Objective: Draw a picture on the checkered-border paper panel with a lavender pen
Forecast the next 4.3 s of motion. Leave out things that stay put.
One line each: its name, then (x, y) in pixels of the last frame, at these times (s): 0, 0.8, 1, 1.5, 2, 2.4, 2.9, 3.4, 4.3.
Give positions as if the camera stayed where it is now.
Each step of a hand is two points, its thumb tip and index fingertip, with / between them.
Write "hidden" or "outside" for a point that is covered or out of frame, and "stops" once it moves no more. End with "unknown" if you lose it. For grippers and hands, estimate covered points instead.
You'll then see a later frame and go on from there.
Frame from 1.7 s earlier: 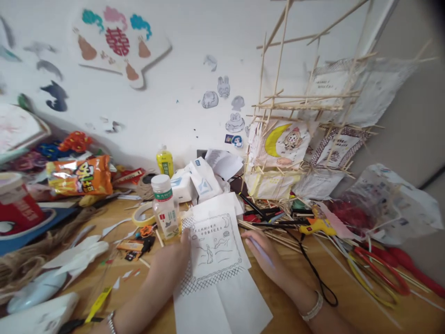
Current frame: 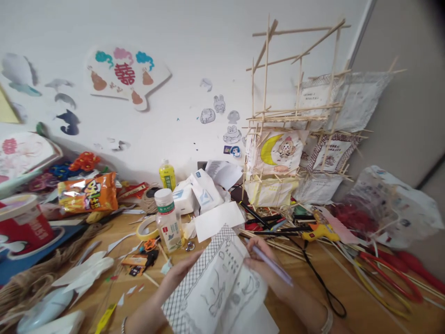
lavender pen: (271, 264) (288, 260) (310, 253) (247, 270) (242, 275) (243, 276) (242, 276) (244, 274) (246, 271)
checkered-border paper panel with drawing: (217, 286) (247, 266) (251, 278) (246, 276) (248, 270) stops
left hand: (201, 255)/(213, 256) (213, 281)/(229, 267) (223, 286)/(238, 265) (222, 317)/(237, 282) (217, 314)/(236, 281) (217, 313)/(236, 281) (218, 314)/(236, 281) (218, 314)/(237, 281) (214, 303)/(231, 266)
right hand: (244, 261)/(250, 252) (270, 241)/(270, 241) (277, 240)/(269, 239) (224, 276)/(232, 281) (222, 277)/(234, 293) (222, 278)/(235, 292) (222, 278)/(234, 294) (225, 277)/(235, 293) (228, 275)/(236, 292)

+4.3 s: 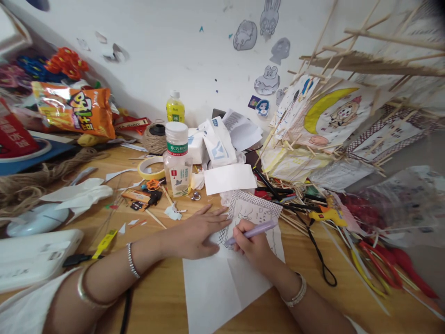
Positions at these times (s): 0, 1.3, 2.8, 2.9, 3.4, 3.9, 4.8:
left hand: (214, 249)/(234, 222) (214, 249)/(235, 225) (216, 256)/(235, 229) (216, 256)/(237, 234) (216, 257)/(237, 231) stops

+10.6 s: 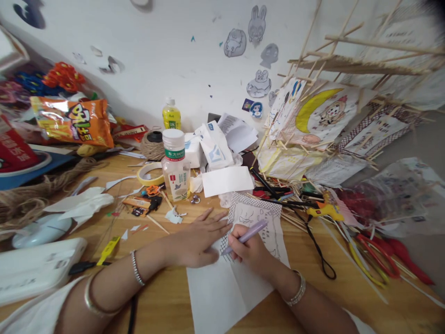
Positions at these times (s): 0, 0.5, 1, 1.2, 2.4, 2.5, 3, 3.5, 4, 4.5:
lavender pen: (247, 236) (246, 239) (246, 238) (246, 238) (294, 220) (298, 216) (282, 210) (302, 215) (280, 215) (267, 246)
checkered-border paper panel with drawing: (251, 231) (251, 232) (251, 232) (251, 232) (252, 233) (255, 230) (249, 223) (257, 223) (246, 222) (240, 214)
left hand: (214, 256)/(237, 231) (214, 257)/(233, 230) (213, 257)/(235, 233) (213, 256)/(234, 231) (217, 239)/(240, 225) (218, 235)/(238, 218) (215, 246)/(227, 210) (217, 261)/(241, 230) (226, 236)/(237, 229) (218, 238)/(228, 214)
right hand: (227, 238)/(235, 249) (226, 241)/(236, 252) (227, 241)/(236, 252) (227, 241)/(236, 251) (275, 203)/(272, 212) (282, 198)/(280, 199) (273, 197)/(271, 200) (284, 199)/(286, 192) (270, 203)/(266, 193) (240, 235)/(239, 236)

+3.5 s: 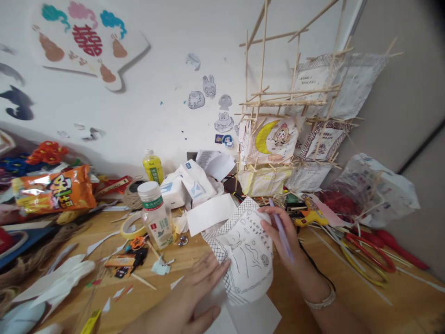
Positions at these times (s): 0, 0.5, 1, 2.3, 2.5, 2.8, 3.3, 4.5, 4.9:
lavender pen: (282, 232) (265, 238) (257, 275) (246, 265) (248, 265) (246, 269) (250, 267) (249, 286) (249, 288)
checkered-border paper panel with drawing: (243, 252) (234, 253) (230, 245) (232, 255) stops
left hand: (211, 308)/(228, 264) (217, 275)/(228, 264) (212, 279)/(219, 248) (214, 280)/(232, 260) (218, 282)/(235, 263) (216, 277)/(229, 255) (214, 275)/(229, 254) (218, 295)/(239, 277) (218, 295)/(236, 270)
right hand: (262, 221)/(264, 213) (253, 227)/(248, 218) (229, 270)/(229, 271) (223, 283)/(231, 286) (224, 281)/(236, 286) (220, 283)/(233, 287) (225, 277)/(231, 272) (223, 291)/(240, 302) (223, 293)/(240, 302)

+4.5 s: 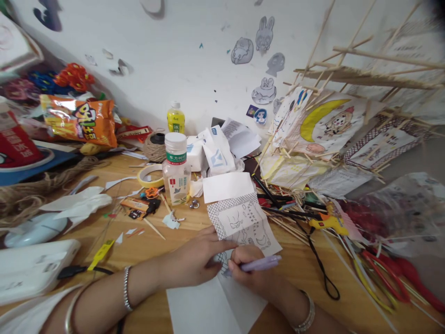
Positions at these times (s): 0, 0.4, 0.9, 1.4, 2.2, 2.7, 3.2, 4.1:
lavender pen: (254, 265) (255, 267) (255, 266) (256, 266) (258, 262) (259, 258) (259, 253) (254, 262)
left hand: (222, 263)/(248, 254) (222, 263)/(245, 247) (220, 264)/(246, 249) (221, 264)/(246, 246) (218, 265)/(245, 250) (216, 266)/(247, 246) (217, 262)/(242, 243) (222, 265)/(242, 244)
right hand: (227, 260)/(242, 276) (228, 263)/(243, 276) (230, 258)/(243, 274) (231, 259)/(243, 274) (233, 254)/(244, 268) (236, 250)/(245, 264) (235, 251)/(244, 265) (231, 258)/(243, 270)

